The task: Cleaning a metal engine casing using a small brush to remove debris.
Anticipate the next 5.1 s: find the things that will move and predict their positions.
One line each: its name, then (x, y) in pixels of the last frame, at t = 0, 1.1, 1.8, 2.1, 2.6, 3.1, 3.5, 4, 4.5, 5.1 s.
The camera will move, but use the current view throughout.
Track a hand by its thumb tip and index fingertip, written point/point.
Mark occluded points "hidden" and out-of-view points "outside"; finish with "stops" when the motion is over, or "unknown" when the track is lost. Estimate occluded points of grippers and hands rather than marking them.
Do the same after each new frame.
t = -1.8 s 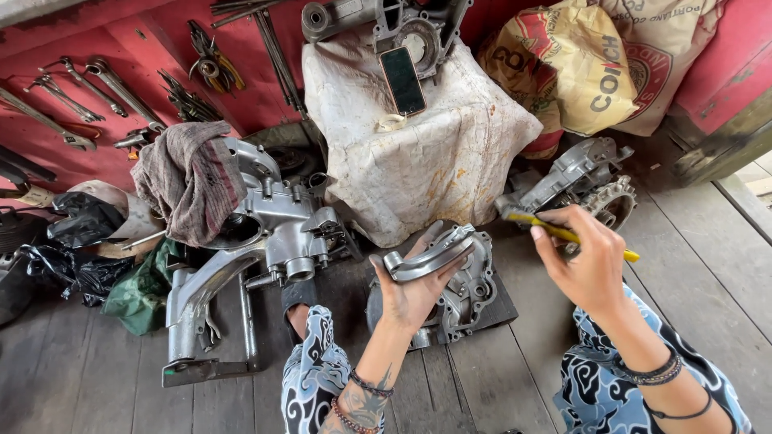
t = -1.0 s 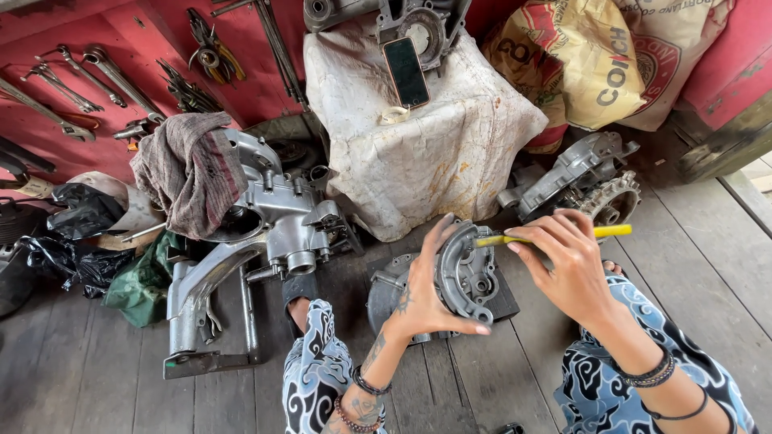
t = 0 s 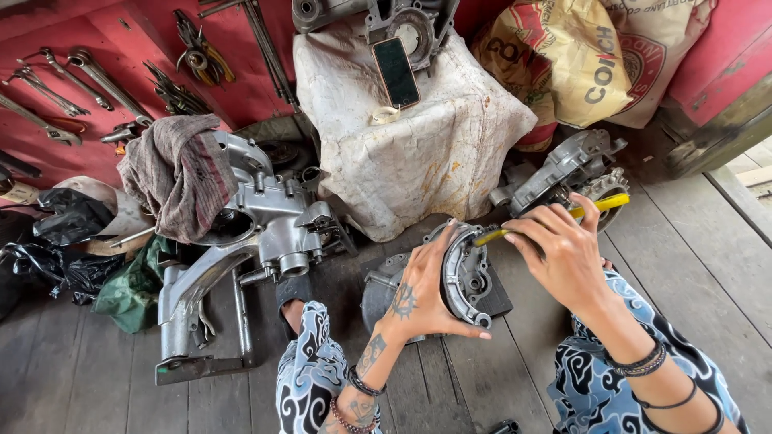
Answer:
yellow-handled small brush: (550, 219) (562, 225) (537, 234) (539, 234) (527, 291) (539, 301) (554, 251) (495, 279) (499, 279) (508, 263)
curved silver metal casing piece: (452, 277) (455, 281) (461, 287) (460, 287) (447, 278) (446, 281) (436, 261) (448, 270) (452, 271) (457, 276)
left hand: (493, 336)/(453, 219) (499, 340)/(459, 221) (502, 342)/(468, 229) (501, 343)/(467, 228) (493, 324)/(452, 220) (488, 309)/(450, 224) (438, 298)/(433, 214) (379, 266)/(447, 234) (407, 250)/(447, 248) (411, 242)/(459, 251)
right hand: (504, 231)/(509, 230) (518, 231)/(518, 231) (493, 256)/(494, 251) (494, 253)/(494, 248) (489, 286)/(489, 290) (494, 300)/(497, 299) (530, 255)/(518, 238) (470, 283)/(463, 278) (474, 279)/(471, 283) (477, 267)/(478, 270)

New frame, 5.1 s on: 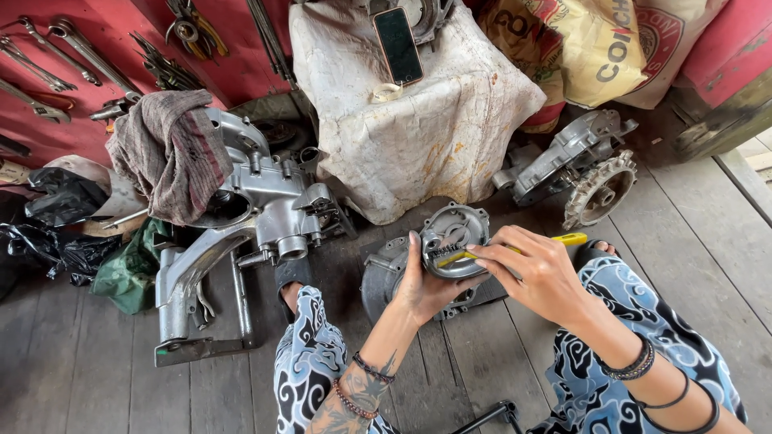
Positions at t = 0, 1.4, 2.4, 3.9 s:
yellow-handled small brush: (509, 250) (502, 269) (472, 275) (534, 243)
curved silver metal casing piece: (456, 262) (447, 262) (440, 262) (449, 241)
left hand: (408, 226)/(458, 236) (399, 231)/(448, 229) (403, 231)/(453, 229) (426, 246)/(431, 213)
right hand: (477, 253)/(478, 256) (471, 268)/(469, 272) (467, 272)/(463, 277) (494, 247)/(501, 254)

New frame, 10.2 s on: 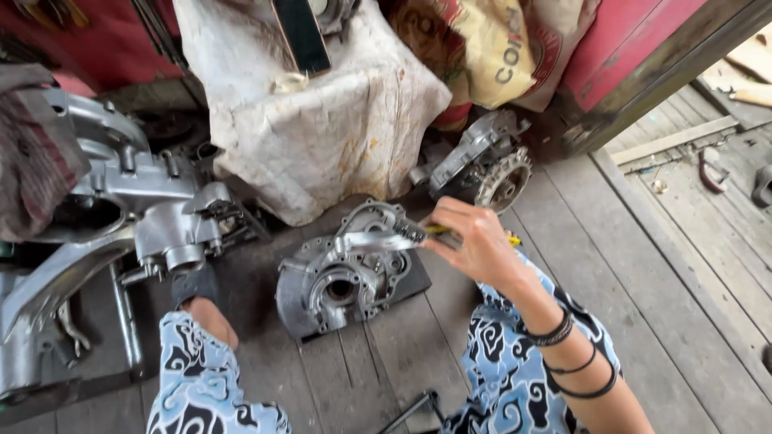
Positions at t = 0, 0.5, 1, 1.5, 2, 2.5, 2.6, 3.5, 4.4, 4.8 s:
yellow-handled small brush: (461, 234) (463, 220) (434, 222) (458, 180) (448, 186) (423, 209) (432, 197) (430, 205) (433, 213) (452, 212)
curved silver metal casing piece: (376, 242) (386, 168) (339, 187) (343, 196) (347, 205) (354, 213) (354, 214) (344, 210) (351, 215) (339, 209)
right hand: (420, 242)/(428, 232) (434, 208)/(425, 202) (399, 211)/(397, 199) (422, 182)/(427, 179) (405, 184)/(416, 188) (389, 218)/(398, 219) (396, 202)/(407, 203) (398, 205)/(404, 207) (399, 211)/(408, 213) (417, 208)/(429, 209)

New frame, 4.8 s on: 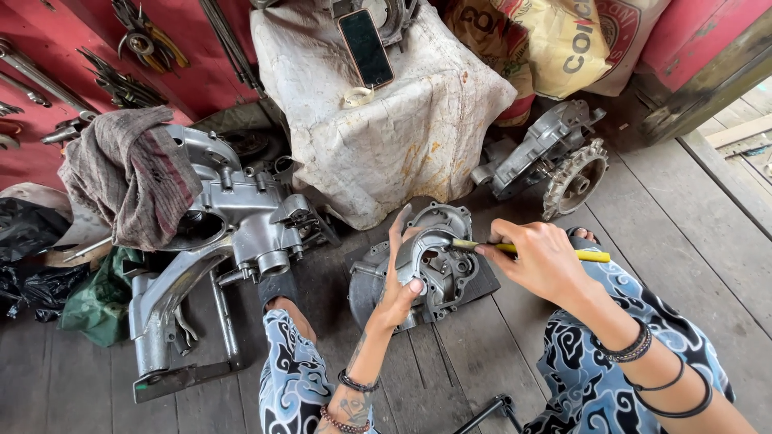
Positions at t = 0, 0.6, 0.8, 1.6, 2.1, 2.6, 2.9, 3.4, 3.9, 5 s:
yellow-handled small brush: (526, 250) (517, 252) (513, 251) (531, 271) (517, 275) (476, 263) (475, 266) (498, 270) (496, 272) (527, 274)
curved silver metal casing piece: (415, 254) (422, 251) (445, 266) (436, 261) (439, 265) (440, 266) (436, 261) (449, 269) (448, 268) (418, 248)
left hand: (416, 281)/(401, 209) (420, 266)/(424, 217) (423, 258)/(428, 237) (407, 253)/(422, 231) (427, 249)/(418, 235) (409, 259)/(426, 232) (421, 248)/(421, 218) (405, 259)/(459, 266) (414, 265)/(449, 257) (414, 274)/(428, 227)
right hand: (489, 247)/(501, 247) (476, 248)/(490, 249) (468, 252)/(483, 256) (490, 272)/(501, 271) (477, 265)/(486, 267) (470, 260)/(478, 264) (481, 265)/(493, 267) (459, 272)/(472, 273) (461, 273)/(470, 276) (481, 263)/(493, 265)

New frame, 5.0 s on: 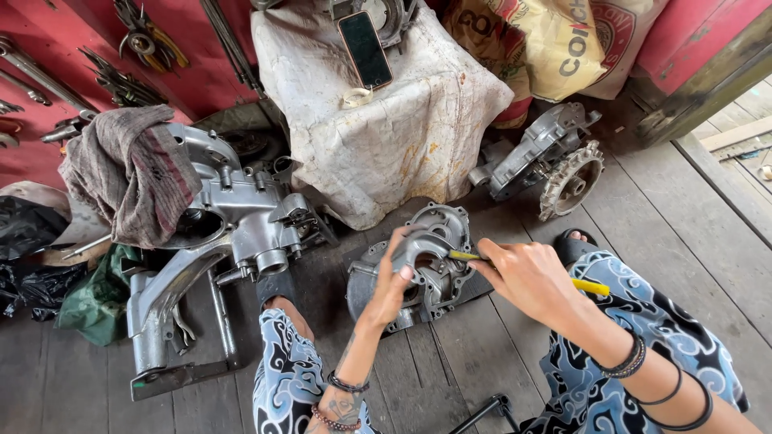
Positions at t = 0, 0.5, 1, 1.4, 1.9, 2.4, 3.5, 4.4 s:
yellow-handled small brush: (527, 272) (522, 264) (516, 250) (529, 251) (533, 238) (508, 249) (506, 246) (521, 243)
curved silver metal casing piece: (420, 245) (437, 252) (445, 278) (434, 260) (442, 252) stops
left hand: (415, 270)/(429, 224) (372, 235)/(446, 241) (373, 256)/(465, 242) (373, 251)/(438, 232) (415, 274)/(448, 236) (410, 268)/(450, 241) (414, 267)/(437, 240) (418, 272)/(446, 238)
right hand: (482, 262)/(493, 264) (487, 269)/(486, 252) (509, 254)/(485, 253) (491, 266)/(492, 233) (490, 248)/(497, 254) (470, 263)/(480, 266) (466, 255)/(479, 263) (479, 255)/(489, 258)

